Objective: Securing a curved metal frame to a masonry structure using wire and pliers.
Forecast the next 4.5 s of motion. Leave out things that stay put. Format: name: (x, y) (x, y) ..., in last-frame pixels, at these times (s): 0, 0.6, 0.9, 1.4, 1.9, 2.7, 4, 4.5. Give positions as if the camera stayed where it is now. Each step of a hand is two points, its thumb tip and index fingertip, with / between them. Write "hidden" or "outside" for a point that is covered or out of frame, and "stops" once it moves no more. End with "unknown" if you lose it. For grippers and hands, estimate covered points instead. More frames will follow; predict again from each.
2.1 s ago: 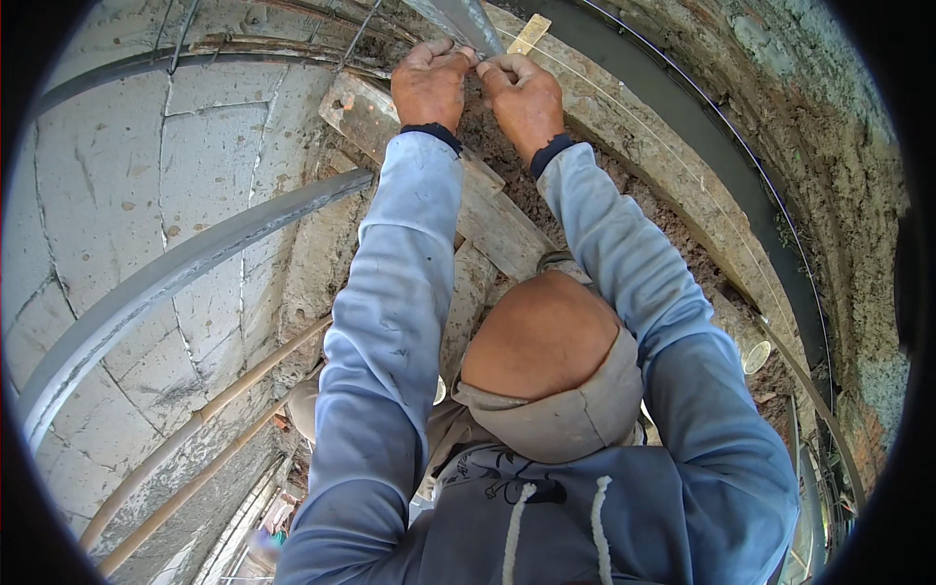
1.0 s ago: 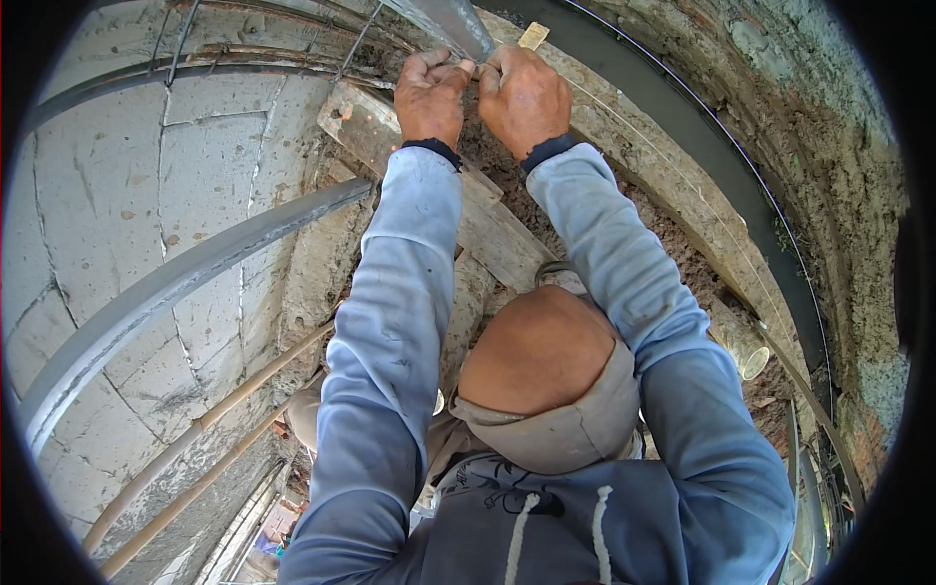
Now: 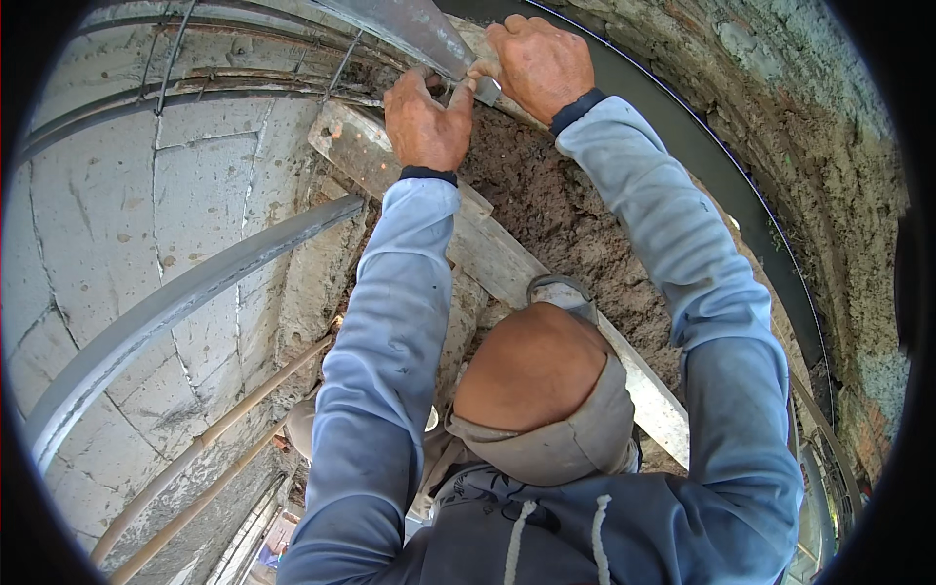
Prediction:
thin pale string line: (471, 72) (491, 61) (504, 67) (519, 76) (533, 84) (504, 64) hidden hidden
left hand: (469, 85)/(433, 75) (469, 84)/(435, 78) (469, 85)/(435, 79) (468, 88)/(424, 70) (456, 91)/(412, 67) (363, 189)/(364, 173) (347, 288)/(342, 272) (361, 319)/(348, 299)
right hand: (488, 64)/(499, 40) (505, 40)/(530, 28) (522, 44)/(545, 31) (545, 73)/(561, 61) (574, 97)/(585, 91) (545, 50)/(533, 42) (462, 17)/(476, 34) (472, 10)/(481, 17)

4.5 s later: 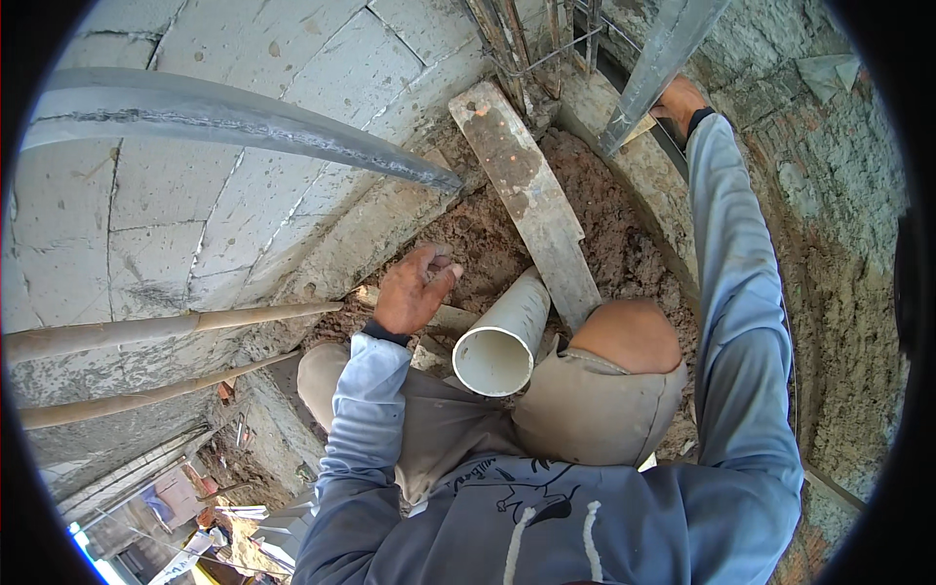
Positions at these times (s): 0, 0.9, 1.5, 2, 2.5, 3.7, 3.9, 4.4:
left hand: (455, 271)/(446, 249) (452, 266)/(441, 238) (462, 262)/(456, 233) (430, 264)/(428, 251) (365, 475)/(376, 464) outside outside outside
right hand: (641, 78)/(640, 86) (671, 72)/(671, 83) (700, 117)/(718, 119) (703, 171)/(718, 160) (656, 328)/(676, 319) (281, 566)/(281, 556) outside outside

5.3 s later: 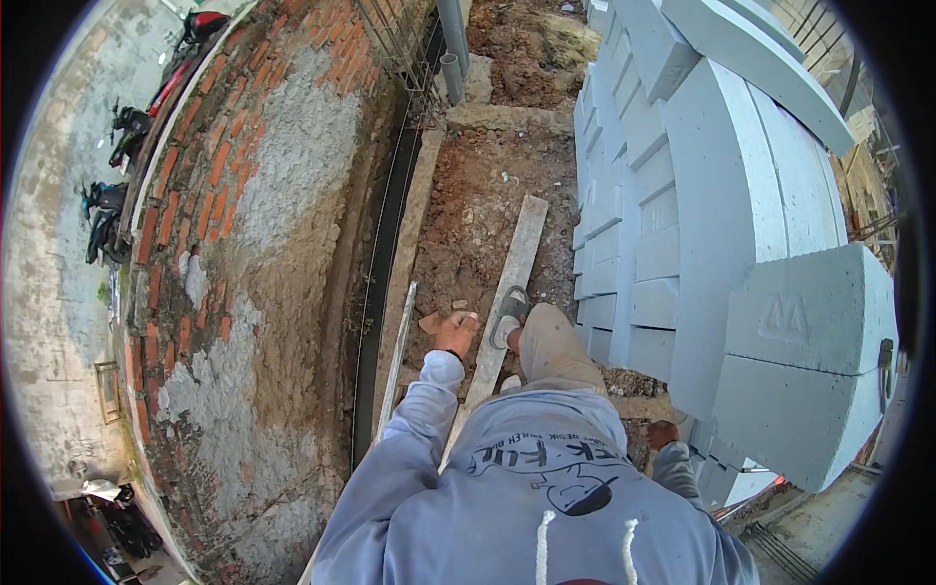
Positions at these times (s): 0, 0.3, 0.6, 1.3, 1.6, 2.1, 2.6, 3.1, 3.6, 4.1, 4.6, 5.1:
left hand: (473, 316)/(474, 318) (509, 276)/(508, 280) (469, 162)/(472, 169) (430, 85)/(431, 90) (427, 57)/(429, 64) (446, 76)/(448, 82) (523, 14)/(521, 20) outside/(554, 2) outside outside outside outside
right hand: (644, 431)/(641, 434) (616, 422)/(614, 425) (607, 359)/(604, 364) (573, 132)/(574, 140) (549, 68)/(555, 77) (565, 44)/(569, 52) (589, 46)/(591, 55) (607, 77)/(606, 83) (647, 52)/(650, 56) outside outside outside

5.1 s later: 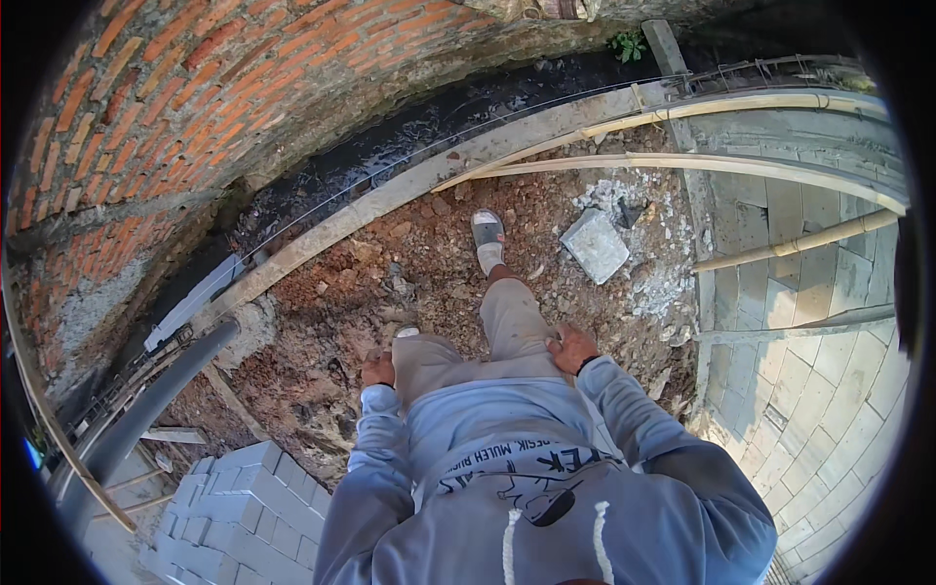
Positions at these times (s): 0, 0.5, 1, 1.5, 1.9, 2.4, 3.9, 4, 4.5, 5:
left hand: (391, 348)/(386, 350) (468, 302)/(468, 304) (456, 289)/(458, 289) (437, 311)/(431, 312) (522, 355)/(517, 347) (633, 334)/(629, 324) (698, 127)/(693, 123) (698, 119)/(693, 115) (692, 96)/(688, 90) (690, 100)/(687, 95)
right hand: (549, 342)/(558, 329) (565, 316)/(567, 306) (557, 324)/(559, 315) (567, 364)/(575, 349) (602, 375)/(600, 366) (674, 361)/(672, 357) (685, 126)/(680, 126) (686, 121)/(681, 120) (691, 115)/(687, 112) (693, 109)/(691, 103)

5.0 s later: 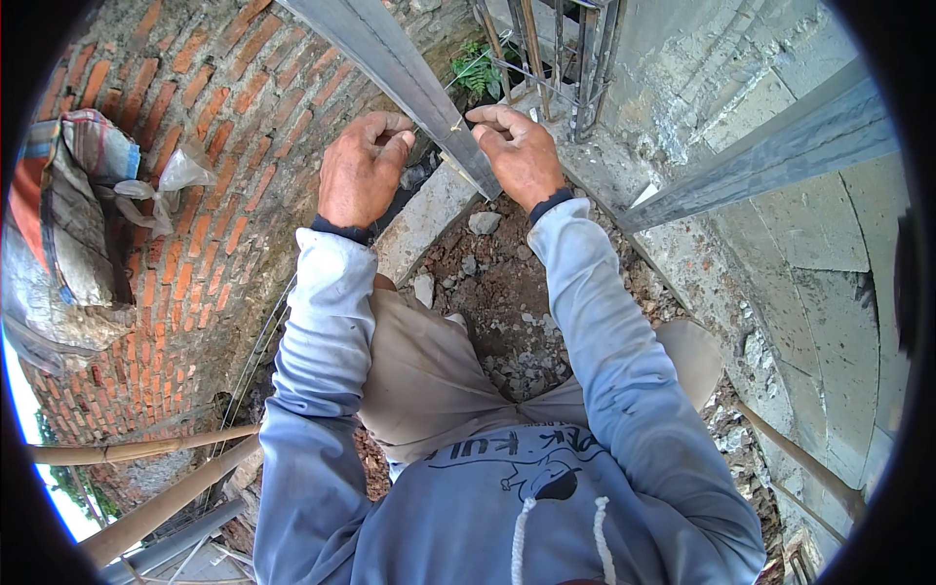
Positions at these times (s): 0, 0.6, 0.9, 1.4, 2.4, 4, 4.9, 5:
thin pale string line: (456, 126) (440, 142) (438, 144) (455, 124) (458, 125) (458, 126) (447, 136) (443, 137)
left hand: (405, 138)/(401, 131) (427, 142)/(424, 153) (425, 144)/(426, 157) (416, 125)/(424, 116) (422, 140)/(433, 123) (428, 145)/(438, 123) (430, 146)/(432, 123) (428, 146)/(428, 125)
right hand: (482, 131)/(475, 120) (456, 138)/(455, 145) (451, 142)/(452, 147) (467, 97)/(451, 101) (479, 107)/(464, 107) (472, 122)/(469, 123) (446, 145)/(451, 154) (445, 141)/(449, 152)

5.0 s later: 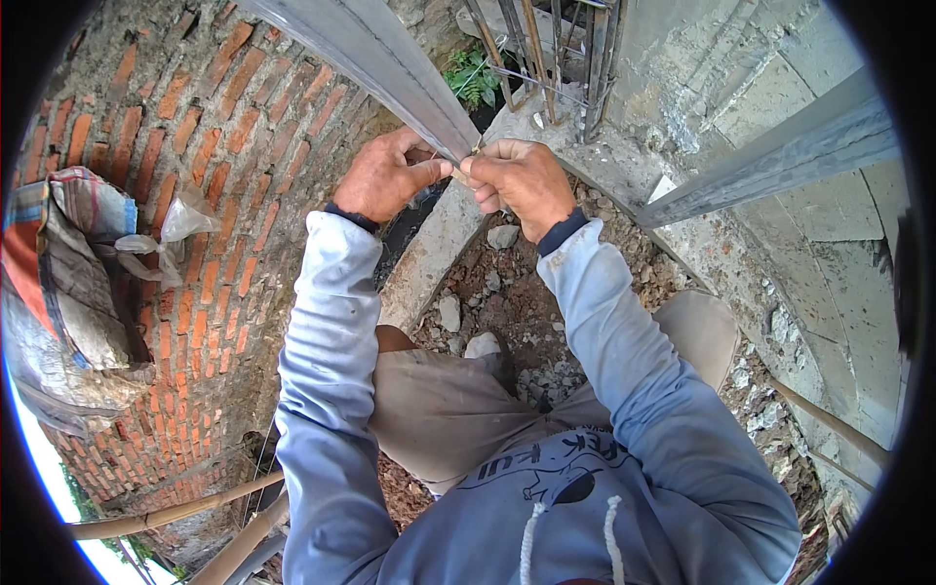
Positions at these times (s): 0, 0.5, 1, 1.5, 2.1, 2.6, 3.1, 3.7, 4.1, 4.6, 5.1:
thin pale string line: (462, 159) (469, 158) (470, 147) (462, 143) (478, 144) (453, 167) (432, 181) (431, 186) (492, 184) (431, 154) (501, 126)
left hand: (445, 169)/(441, 147) (450, 164)/(446, 151) (436, 161)/(443, 146) (436, 165)/(438, 148) (441, 182)/(437, 165) (439, 182)/(442, 169) (425, 196)/(418, 188) (409, 201)/(394, 182) (463, 230)/(470, 210) (419, 174)/(417, 153) (446, 169)/(450, 153)
right hand: (464, 163)/(468, 173) (473, 166)/(473, 173) (513, 132)/(511, 137) (451, 96)/(454, 99) (486, 103)/(489, 107) (461, 167)/(461, 173) (450, 172)/(442, 180) (461, 176)/(456, 183) (525, 150)/(516, 154) (523, 97)/(514, 96) (538, 119)/(531, 118)

